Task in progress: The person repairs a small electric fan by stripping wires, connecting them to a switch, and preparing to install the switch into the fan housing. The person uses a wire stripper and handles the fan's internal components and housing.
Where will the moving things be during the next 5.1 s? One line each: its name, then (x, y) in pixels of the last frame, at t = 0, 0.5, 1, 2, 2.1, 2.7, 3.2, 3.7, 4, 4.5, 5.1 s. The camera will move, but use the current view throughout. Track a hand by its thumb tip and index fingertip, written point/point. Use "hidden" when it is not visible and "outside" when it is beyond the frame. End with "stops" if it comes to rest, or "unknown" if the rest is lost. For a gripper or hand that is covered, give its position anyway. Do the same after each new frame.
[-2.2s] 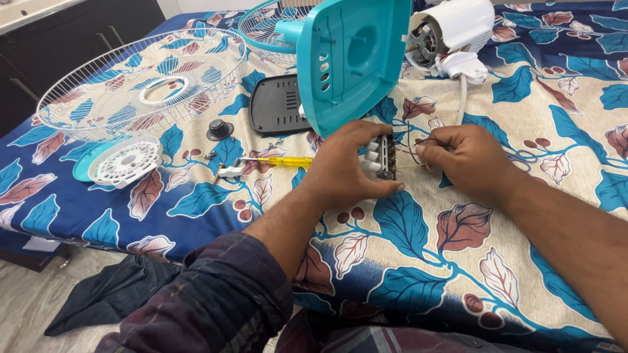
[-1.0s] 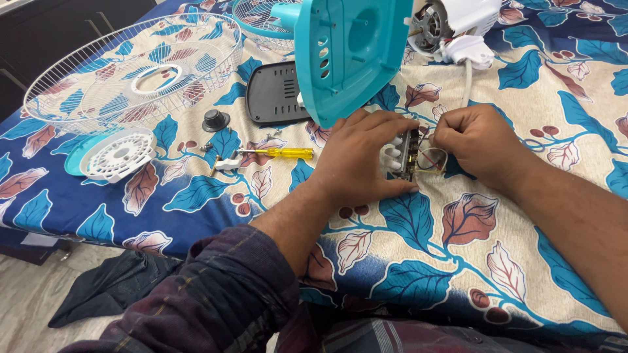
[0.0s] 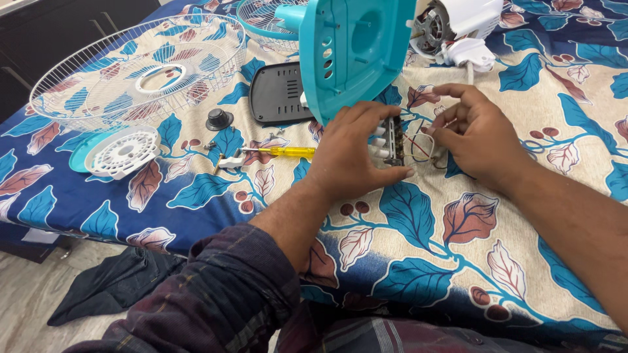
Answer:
push-button fan speed switch: (391, 141) (394, 143) (383, 137) (386, 137) (386, 136) (384, 133) (262, 109) (186, 134) (182, 151) (183, 154) (184, 158)
left hand: (404, 174)/(398, 109) (404, 177)/(402, 112) (402, 166)/(386, 106) (404, 166)/(386, 107) (405, 166)/(387, 107) (401, 156)/(383, 99) (291, 130)/(256, 74) (210, 151)/(173, 110) (199, 158)/(176, 125) (225, 133)/(218, 119) (406, 150)/(402, 148)
right hand: (431, 135)/(428, 114) (422, 144)/(415, 153) (427, 134)/(424, 129) (431, 128)/(424, 134) (421, 141)/(415, 143) (420, 150)/(419, 159) (415, 157)/(410, 156) (414, 156)/(409, 154) (413, 157)/(409, 152) (411, 156)/(407, 150) (415, 151)/(407, 152)

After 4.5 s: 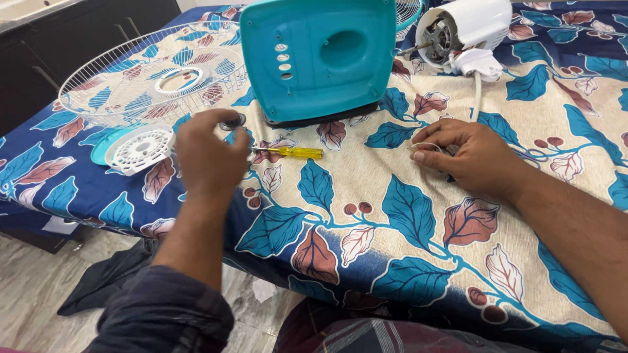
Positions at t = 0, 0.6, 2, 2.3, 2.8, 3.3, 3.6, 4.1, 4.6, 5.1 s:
teal plastic fan base: (319, 59) (319, 59) (319, 59) (319, 59) (319, 59) (319, 59) (319, 59) (319, 59) (319, 59) (333, 55)
white motor cable with colored wires: (444, 149) (445, 147) (438, 145) (430, 148) (440, 147) (448, 143) (446, 151) (454, 141) (471, 133) (486, 135)
left hand: (242, 131)/(236, 118) (413, 154)/(409, 152) (425, 161)/(416, 140) (421, 155)/(414, 150) (401, 130)/(397, 129) (415, 141)/(412, 136) (417, 147)/(411, 145) (414, 140)/(396, 151) (266, 65)/(217, 45) (257, 71)/(250, 60)
right hand: (418, 159)/(414, 154) (421, 155)/(414, 155) (429, 141)/(419, 157) (422, 153)/(416, 164) (431, 147)/(432, 107) (431, 156)/(437, 155) (427, 163)/(434, 162) (454, 160)/(450, 151) (452, 162)/(475, 154) (482, 145)/(481, 160)

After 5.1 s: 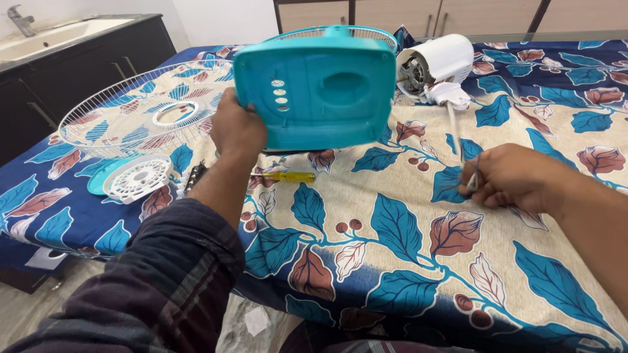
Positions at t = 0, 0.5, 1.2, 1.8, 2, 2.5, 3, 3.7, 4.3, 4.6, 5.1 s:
teal plastic fan base: (316, 96) (340, 155) (309, 161) (362, 143) (367, 139) (497, 79) outside outside stops
white fan motor housing: (437, 65) (437, 65) (437, 65) (437, 65) (437, 65) (437, 65) (437, 65) (437, 65) (442, 63) (456, 62) (383, 61)
white motor cable with colored wires: (464, 162) (477, 159) (523, 131) (526, 161) (519, 178) (508, 184) (508, 184) (508, 184) (502, 172) (501, 175) (491, 167)
left hand: (250, 108)/(244, 99) (272, 111)/(268, 96) (260, 85)/(271, 85) (318, 102)/(321, 93) (314, 107)/(317, 96) (386, 86)/(381, 75) (565, 100)/(537, 83) (431, 78)/(414, 65) (427, 52)/(401, 71) (441, 55)/(414, 78) (366, 57)/(350, 90)
right hand: (462, 171)/(463, 185) (493, 146)/(475, 152) (535, 113)/(523, 119) (528, 117)/(497, 150) (506, 137)/(513, 144) (556, 110)/(563, 100) outside (467, 143)/(491, 107) (479, 147)/(493, 142) (481, 143)/(490, 139) (454, 145)/(468, 138)

